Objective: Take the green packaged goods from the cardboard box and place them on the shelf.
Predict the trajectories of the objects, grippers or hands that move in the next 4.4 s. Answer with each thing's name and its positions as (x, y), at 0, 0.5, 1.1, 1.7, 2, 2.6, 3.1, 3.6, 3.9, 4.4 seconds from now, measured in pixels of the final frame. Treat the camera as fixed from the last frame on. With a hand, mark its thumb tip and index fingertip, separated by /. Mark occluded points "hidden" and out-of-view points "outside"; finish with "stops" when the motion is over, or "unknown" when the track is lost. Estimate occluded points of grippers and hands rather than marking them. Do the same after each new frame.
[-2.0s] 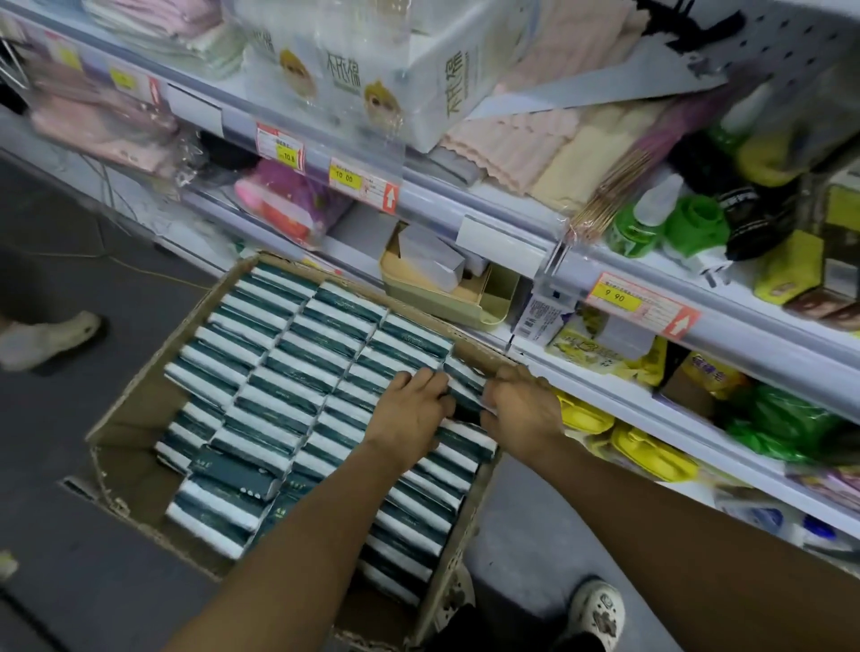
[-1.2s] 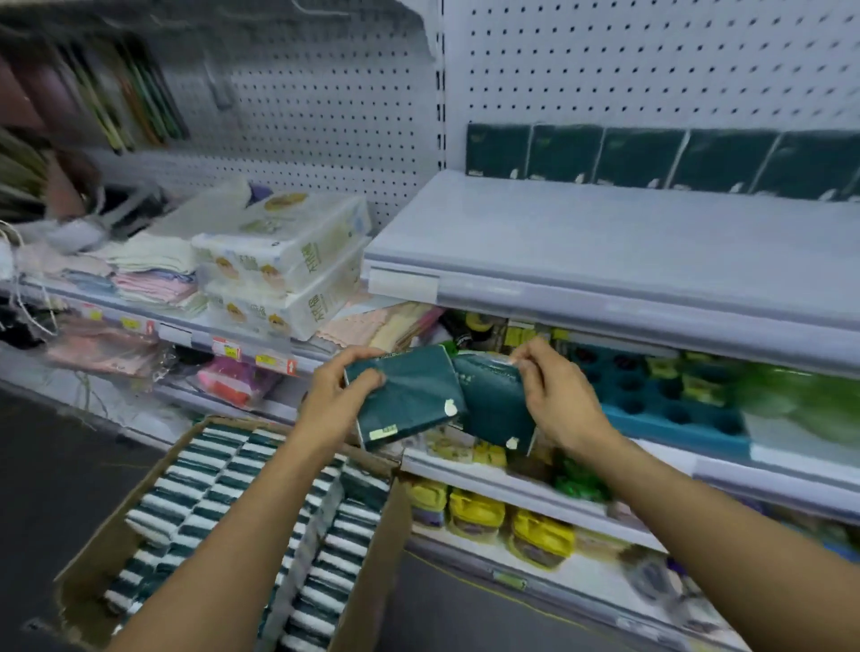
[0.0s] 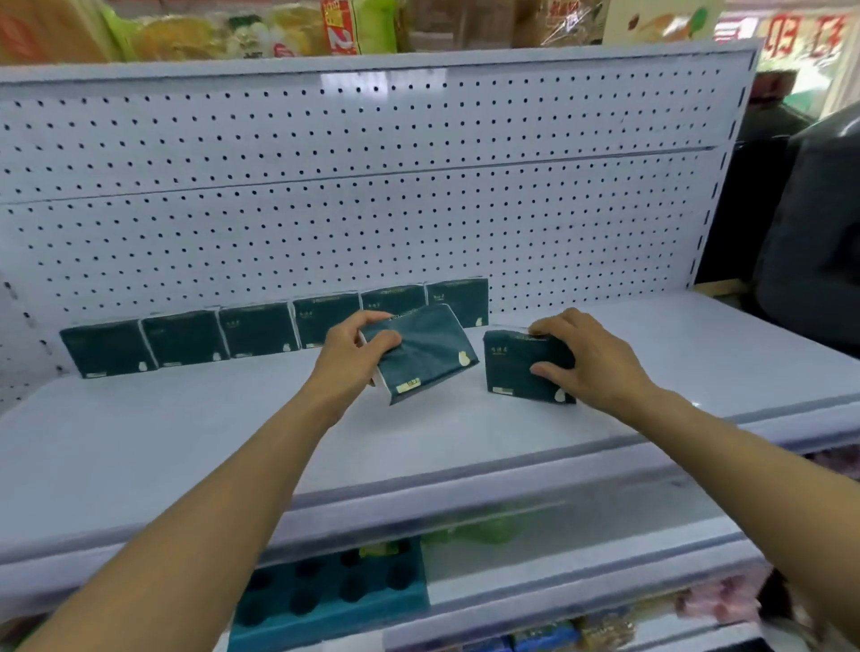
green tissue pack: (525, 366) (540, 312) (515, 296) (523, 293) (523, 293) (523, 293) (523, 293) hidden hidden hidden
green tissue pack: (425, 351) (474, 313) (476, 308) (571, 295) (584, 284) (579, 280) (579, 280) hidden hidden hidden
left hand: (397, 330)/(395, 320) (458, 308)/(454, 299) (458, 304)/(454, 295) (520, 277)/(509, 253) (510, 323)/(514, 276) (521, 306)/(519, 256) (399, 350)/(379, 308) outside unknown
right hand: (534, 363)/(532, 326) (557, 308)/(547, 282) (526, 295)/(520, 274) (574, 307)/(561, 284) (590, 290)/(579, 268) (573, 287)/(571, 255) (460, 317)/(455, 277) outside outside outside

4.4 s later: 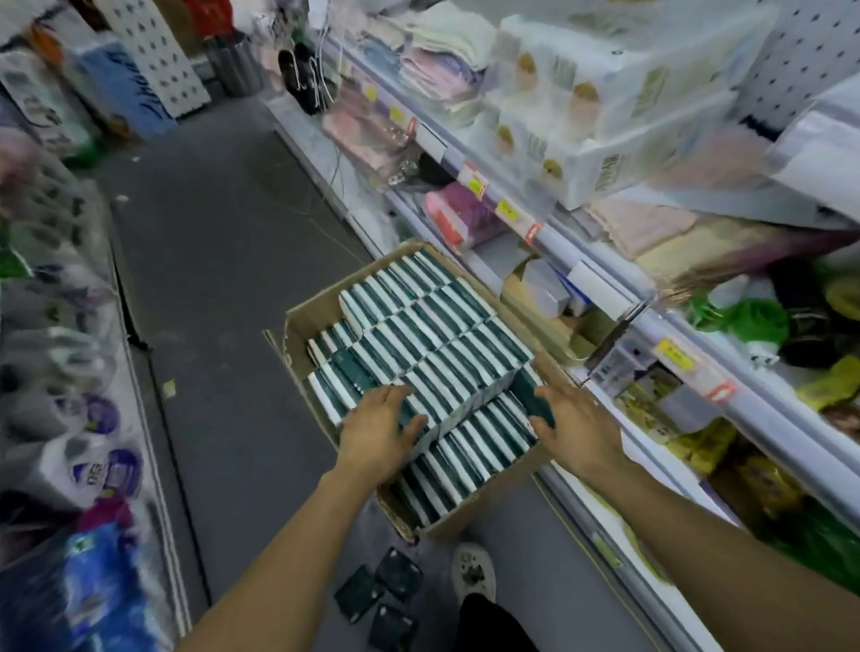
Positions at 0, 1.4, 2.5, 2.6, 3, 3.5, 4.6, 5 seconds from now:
green tissue pack: (531, 395) (532, 380) (732, 201) (854, 150) outside outside outside outside
green tissue pack: hidden hidden (538, 200) (595, 164) outside outside outside outside
left hand: (424, 413)/(409, 384) (439, 374)/(448, 376) (541, 94)/(546, 119) (604, 39)/(612, 82) outside outside outside outside
right hand: (532, 411)/(536, 390) (542, 392)/(552, 381) (774, 206)/(821, 127) outside outside outside outside outside

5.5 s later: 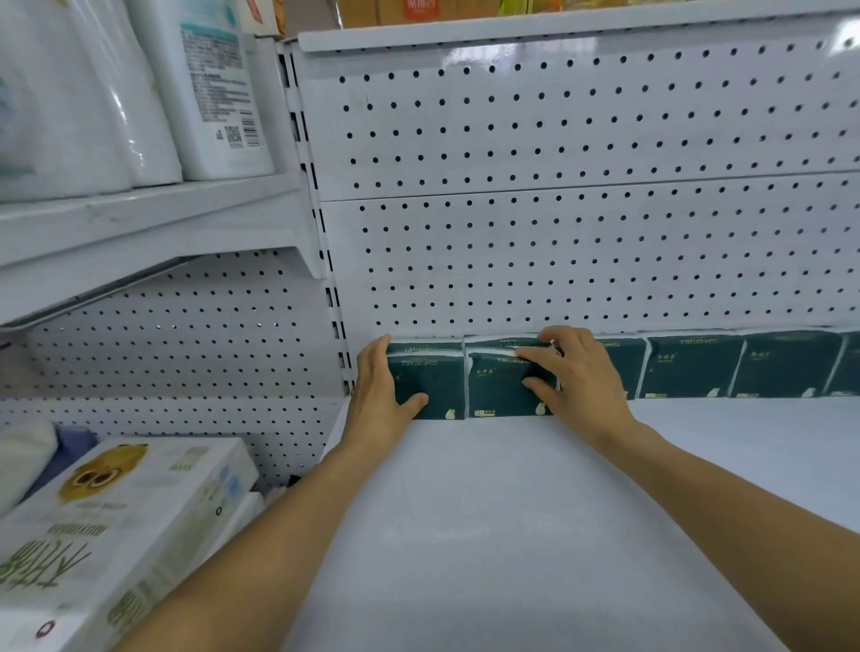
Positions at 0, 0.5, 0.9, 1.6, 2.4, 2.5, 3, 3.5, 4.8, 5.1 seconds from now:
green tissue pack: hidden hidden hidden hidden outside outside outside outside (662, 457) (640, 408)
green tissue pack: hidden hidden hidden hidden hidden hidden hidden outside (557, 500) (560, 447)
left hand: (423, 392)/(387, 335) (425, 403)/(383, 334) outside/(335, 553) outside outside outside outside outside (500, 432)/(501, 411) (521, 396)/(524, 383)
right hand: (532, 384)/(527, 352) (512, 385)/(519, 335) (506, 613)/(487, 504) outside outside outside outside outside (686, 460)/(683, 418) (665, 411)/(659, 375)

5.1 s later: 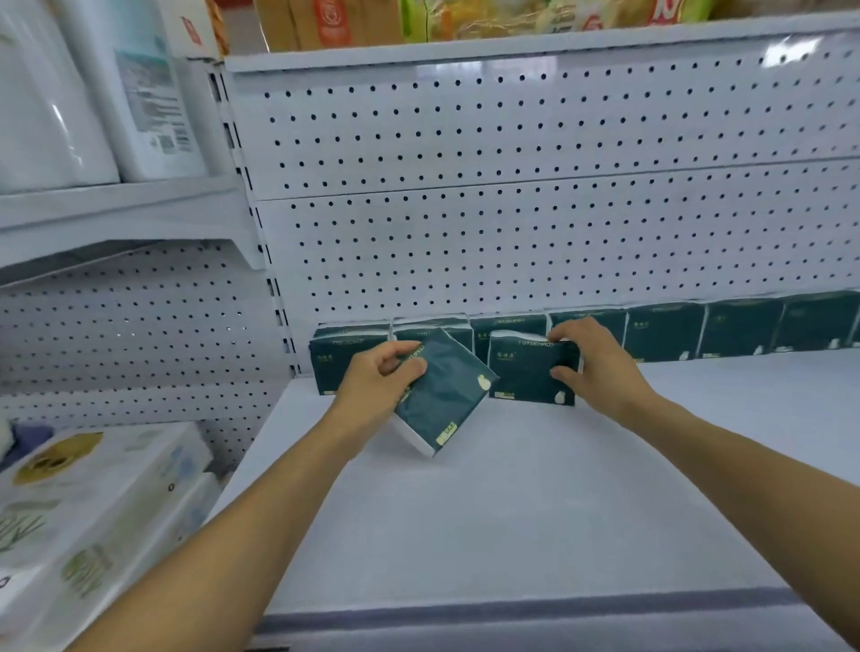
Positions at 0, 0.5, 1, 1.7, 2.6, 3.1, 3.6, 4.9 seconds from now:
green tissue pack: (532, 368) (515, 350) stops
green tissue pack: (442, 390) (459, 376) (581, 382) (593, 345) (601, 336) stops
left hand: (423, 357)/(427, 347) (445, 346)/(432, 346) (517, 338)/(517, 320) (503, 385)/(504, 324) (466, 451)/(433, 391) outside outside outside
right hand: (554, 370)/(549, 340) (525, 345)/(529, 319) (593, 385)/(583, 350) (607, 349)/(606, 318) (522, 430)/(516, 359) outside outside outside

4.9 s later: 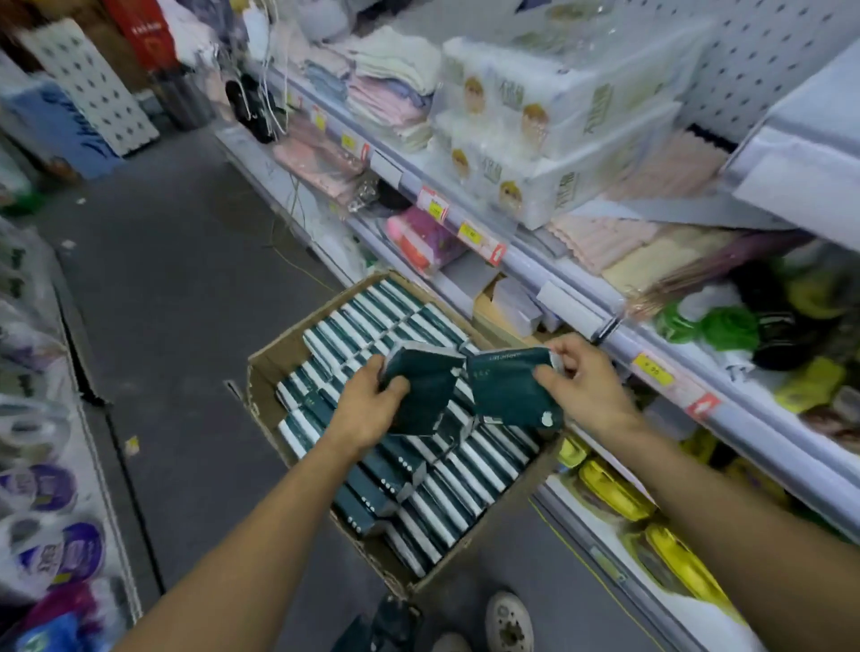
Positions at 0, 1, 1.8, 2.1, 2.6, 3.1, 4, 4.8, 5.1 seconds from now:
green tissue pack: (421, 390) outside hidden hidden hidden hidden hidden hidden hidden
left hand: (405, 378)/(406, 378) outside unknown

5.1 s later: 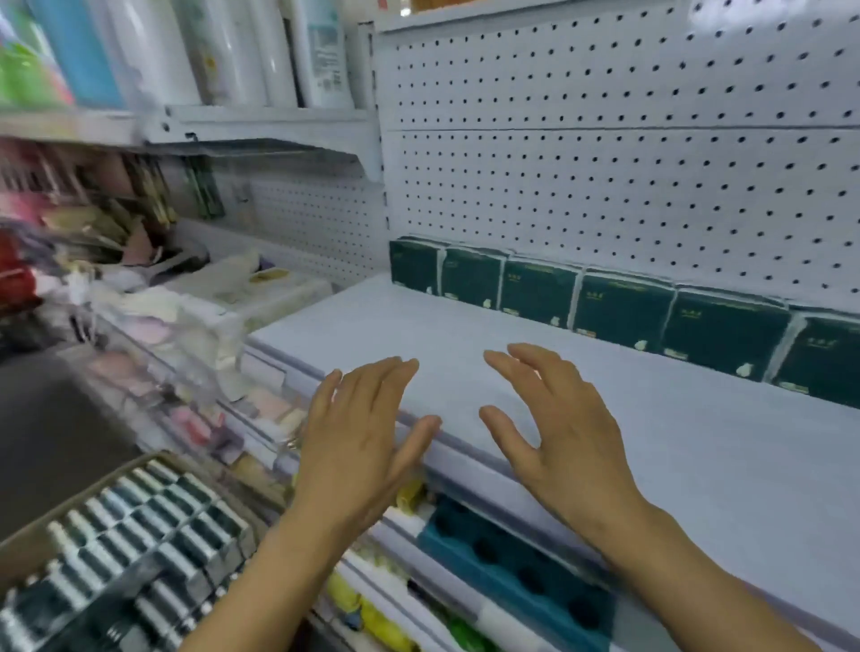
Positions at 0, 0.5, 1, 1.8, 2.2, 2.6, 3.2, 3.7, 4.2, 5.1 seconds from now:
green tissue pack: hidden hidden (63, 613) (114, 626) (124, 594) (111, 525) (127, 497) (504, 609) outside outside
green tissue pack with white back: hidden hidden (39, 637) outside (87, 636) (69, 589) (71, 528) (398, 574) (747, 460) (859, 406)
left hand: (431, 414)/(411, 366) (38, 549)/(29, 517) (25, 644)/(23, 613) (73, 651)/(106, 610) outside/(88, 609) (48, 578)/(47, 563) (103, 494)/(104, 478) (430, 550)/(429, 518) (735, 455)/(752, 400) outside/(829, 345)
right hand: (492, 408)/(489, 358) (136, 500)/(146, 468) (103, 596)/(117, 575) outside/(120, 630) (137, 605)/(140, 602) (132, 544)/(145, 521) (178, 488)/(230, 446) (550, 567)/(562, 522) outside outside

